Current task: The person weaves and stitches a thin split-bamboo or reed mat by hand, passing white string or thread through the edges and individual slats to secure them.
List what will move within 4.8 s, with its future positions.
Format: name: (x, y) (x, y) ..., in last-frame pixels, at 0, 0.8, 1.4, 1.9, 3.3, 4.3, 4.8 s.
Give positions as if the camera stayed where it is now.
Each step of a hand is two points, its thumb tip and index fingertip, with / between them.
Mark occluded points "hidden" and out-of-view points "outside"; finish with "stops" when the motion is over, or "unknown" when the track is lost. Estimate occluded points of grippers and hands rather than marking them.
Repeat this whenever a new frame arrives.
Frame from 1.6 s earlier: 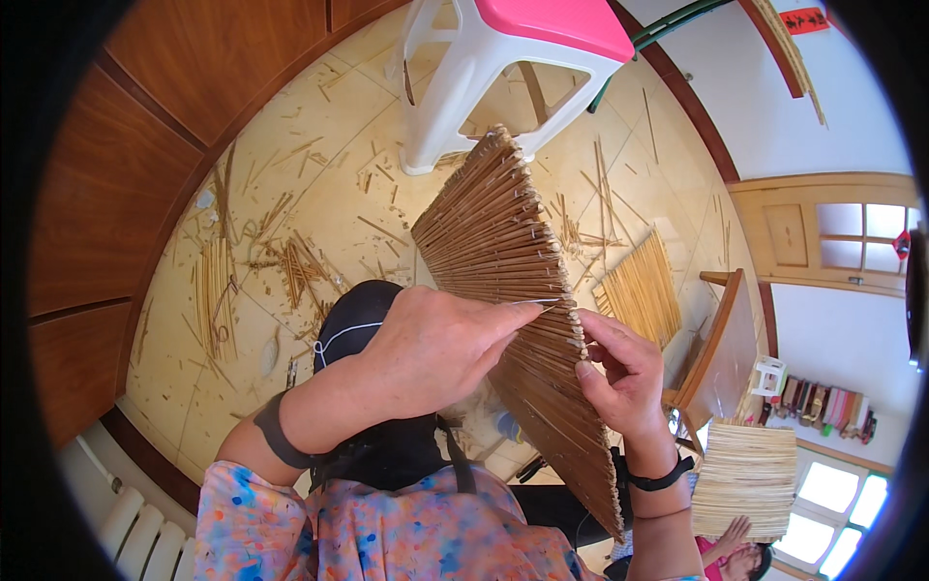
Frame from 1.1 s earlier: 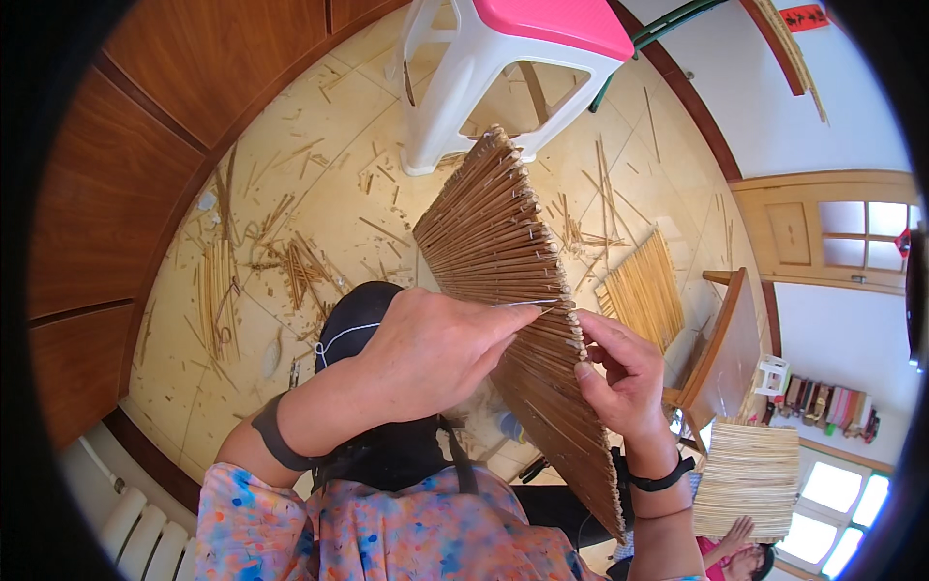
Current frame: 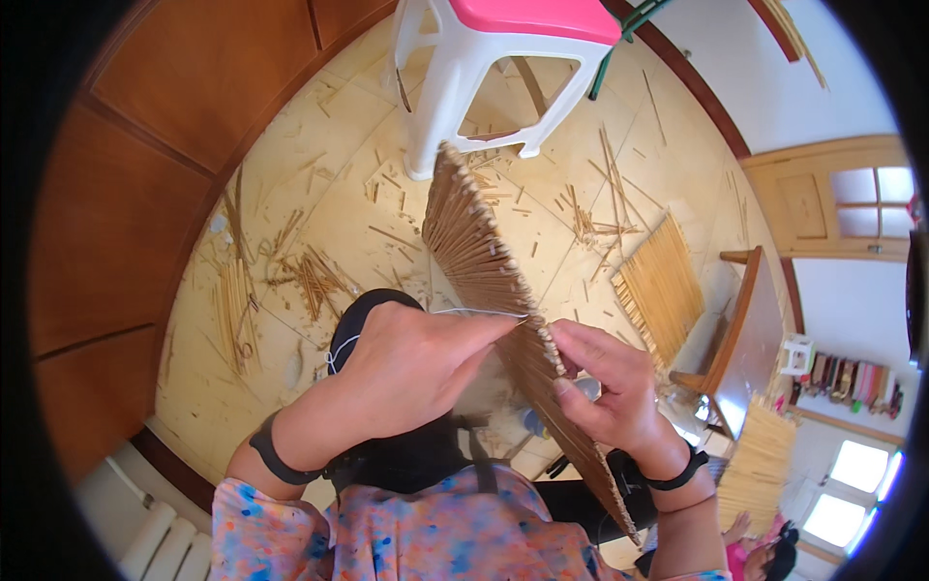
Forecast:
reed mat with stitched edge: (501, 298) (506, 339) (508, 338) (511, 334) (510, 341) (511, 362) (546, 439)
needle with white thread: (508, 314) (398, 386) (399, 390) (400, 383) (395, 385) (423, 388) (421, 399)
left hand: (478, 349)/(509, 322) (408, 365)/(420, 354) (403, 367)/(418, 356) (405, 366)/(417, 353) (404, 359)/(410, 354) (393, 357)/(381, 338) (398, 266)/(436, 258)
right hand: (556, 385)/(551, 330) (490, 428)/(487, 370) (487, 429)/(488, 365) (496, 426)/(495, 362) (494, 424)/(496, 367) (472, 429)/(471, 376) (499, 420)/(491, 360)

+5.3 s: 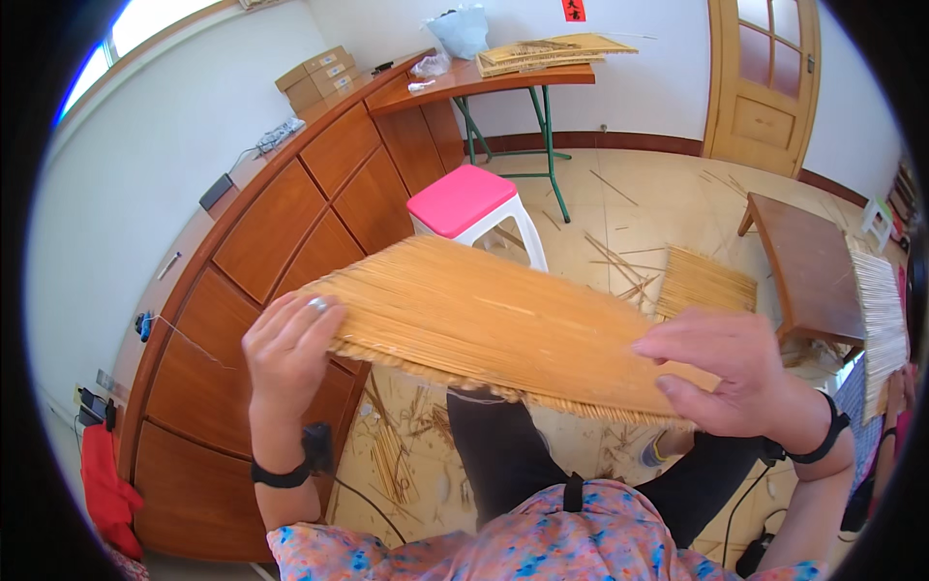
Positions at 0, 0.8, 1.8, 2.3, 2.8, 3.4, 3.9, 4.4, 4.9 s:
reed mat with stitched edge: (501, 327) (518, 300) (534, 312) (542, 306) (535, 310) (534, 315) (542, 318) stops
needle with white thread: (486, 398) hidden (528, 412) (472, 343) (287, 340) (493, 410) stops
left hand: (329, 324)/(336, 313) (454, 410)/(457, 393) (523, 412)/(522, 409) (398, 287)/(403, 265) (139, 205)/(138, 185) (494, 422)/(496, 419) (492, 418)/(502, 412) unknown
right hand: (664, 380)/(642, 350) (555, 378)/(544, 394) (527, 407)/(529, 410) (529, 405)/(544, 413) (522, 403)/(531, 414) (527, 408)/(531, 415) (528, 410)/(538, 418) stops

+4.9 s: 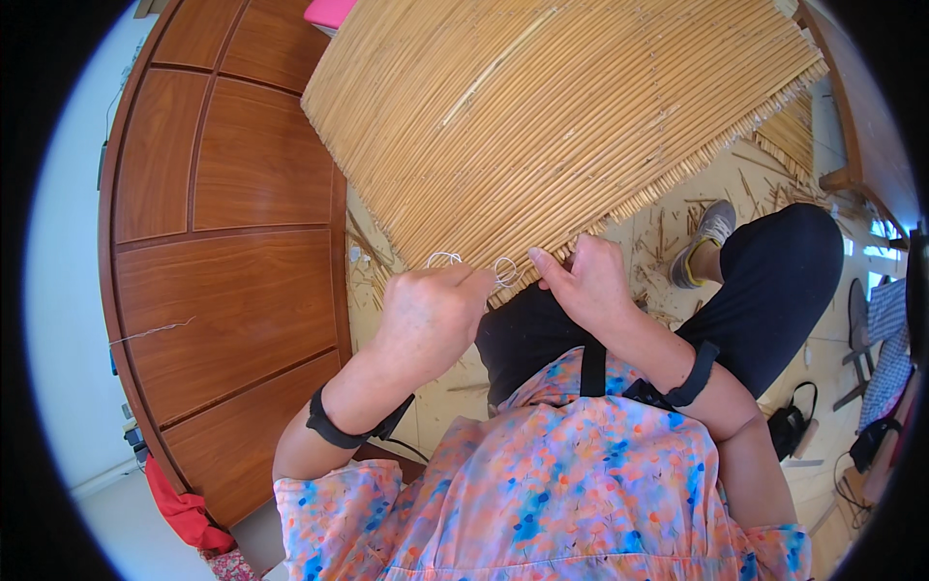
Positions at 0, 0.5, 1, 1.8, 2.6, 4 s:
reed mat with stitched edge: (533, 109) (534, 110) (530, 108) (526, 102) hidden (677, 200)
needle with white thread: (479, 272) (480, 271) (502, 269) (474, 290) (474, 290) (634, 282)
left hand: (474, 291)/(487, 278) (473, 290)/(485, 278) (479, 294)/(481, 293) (493, 333)/(462, 296) (184, 326)/(147, 303) (673, 382)/(667, 327)
right hand: (534, 252)/(554, 259) (534, 253)/(552, 257) (531, 253)/(555, 261) (535, 248)/(551, 252) (359, 307)/(394, 91) (656, 312)/(687, 246)

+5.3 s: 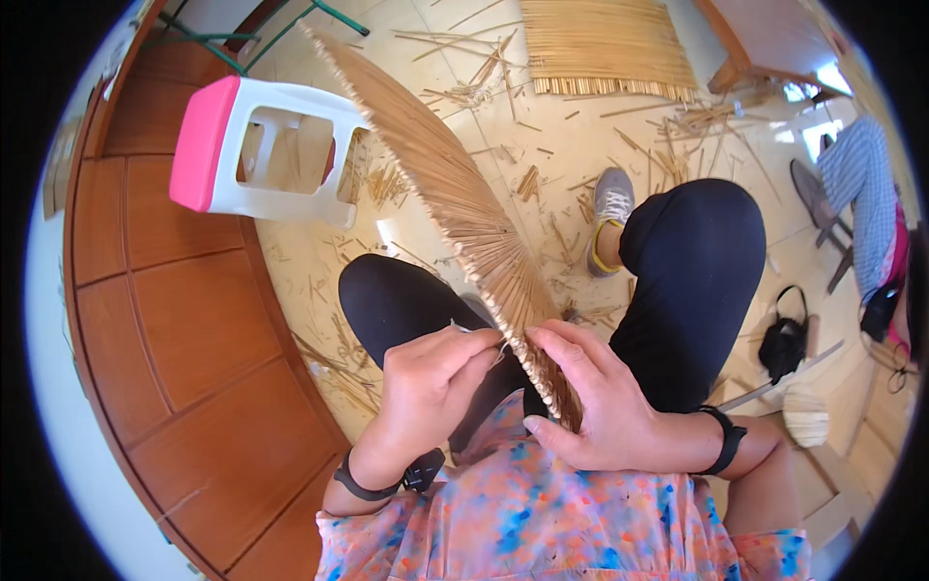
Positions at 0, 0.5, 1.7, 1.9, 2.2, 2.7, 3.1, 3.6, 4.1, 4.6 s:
reed mat with stitched edge: (464, 225) (469, 236) (465, 240) (463, 241) (463, 239) (463, 239) (462, 237) (457, 222) (460, 234) (444, 235)
needle with white thread: (486, 338) (447, 369) (435, 370) (438, 369) (442, 364) (450, 360) (493, 346) (486, 340) (479, 335) (451, 328)
left hand: (486, 352)/(491, 339) (444, 372)/(453, 362) (424, 372)/(430, 364) (426, 369)/(434, 363) (430, 363)/(438, 357) (438, 360)/(445, 352) (447, 361)/(448, 360) (446, 344)/(436, 346) (452, 324)/(413, 320) (476, 354)/(436, 345)
right hand: (537, 418)/(542, 327) (517, 439)/(506, 335) (530, 431)/(498, 333) (531, 434)/(499, 335) (533, 434)/(499, 337) (532, 437)/(500, 336) (528, 438)/(494, 337) (519, 430)/(495, 325) (510, 429)/(487, 339) (510, 411)/(504, 311)

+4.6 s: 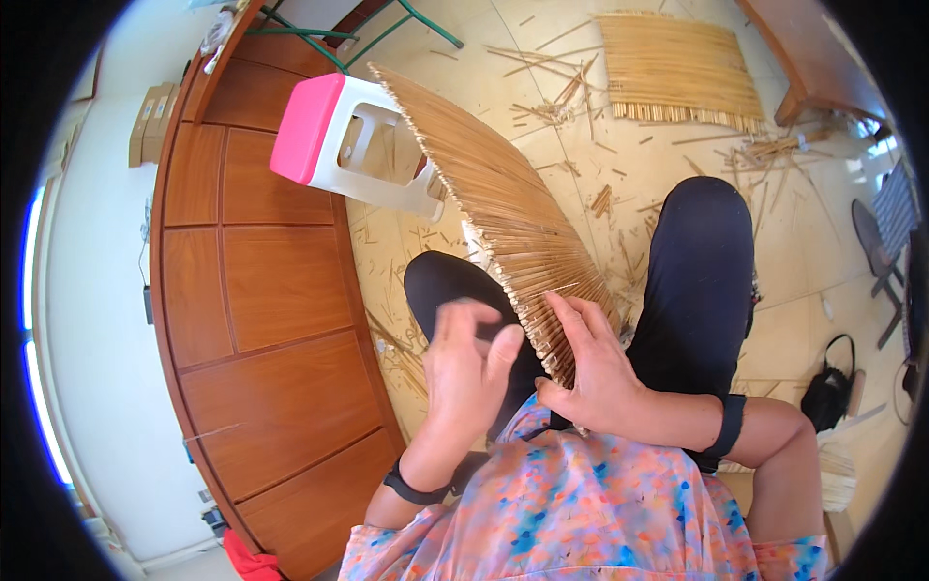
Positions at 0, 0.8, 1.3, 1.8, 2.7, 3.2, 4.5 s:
reed mat with stitched edge: (508, 225) (453, 273) (399, 221) (430, 274) (517, 219) (469, 248) (404, 323)
needle with white thread: (501, 295) (437, 255) (428, 210) (417, 157) (263, 312) (296, 376) (352, 373)
left hand: (519, 326)/(488, 314) (373, 263)/(365, 247) (269, 234)/(237, 230) (402, 182)/(386, 183) (219, 315)/(232, 316) (231, 395)/(232, 388) (354, 377)/(363, 379)
right hand: (541, 385)/(551, 295) (445, 213)/(385, 133) (391, 107)/(437, 89) (428, 163)/(480, 151) (517, 83)/(565, 104) (443, 144)/(482, 144) (414, 394)/(391, 356)

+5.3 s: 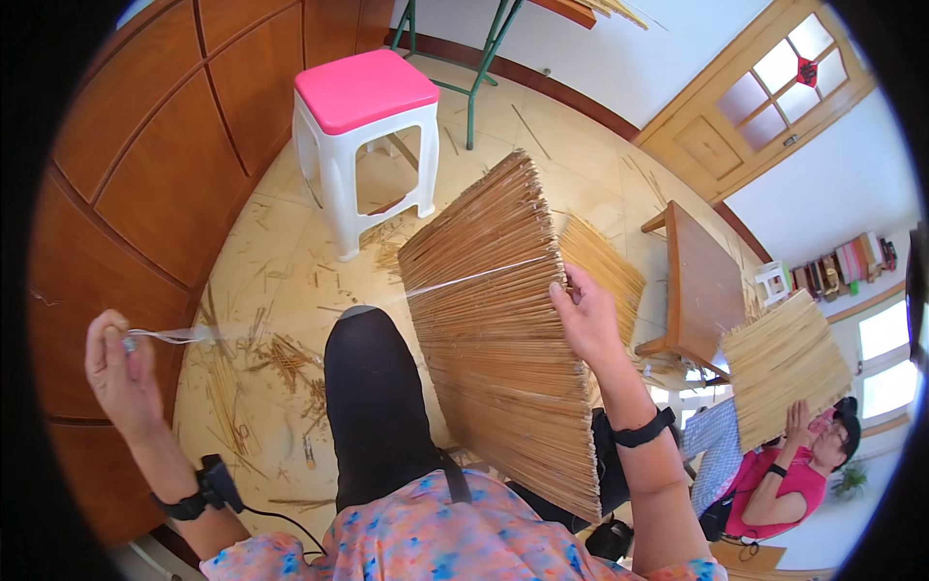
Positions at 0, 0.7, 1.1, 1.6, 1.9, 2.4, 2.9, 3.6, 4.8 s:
reed mat with stitched edge: (501, 334) (474, 318) (473, 306) (474, 304) (471, 304) (384, 321) (353, 354) stops
needle with white thread: (189, 336) (478, 279) (484, 278) (483, 275) (479, 280) (360, 343) (296, 410) hidden (305, 409)
left hand: (100, 331)/(106, 315) (450, 299)/(464, 282) (459, 308)/(472, 288) (458, 305)/(471, 285) (446, 307)/(458, 292) (331, 358)/(346, 347) (286, 414)/(297, 401) (291, 417)/(298, 408) (300, 421)/(304, 410)
right hand: (546, 285)/(552, 263) (521, 310)/(522, 276) (519, 315)/(518, 278) (518, 316)/(520, 278) (510, 323)/(512, 286) (416, 391)/(405, 331) (377, 444)/(352, 382) (377, 451)/(355, 397) (389, 449)/(353, 377)

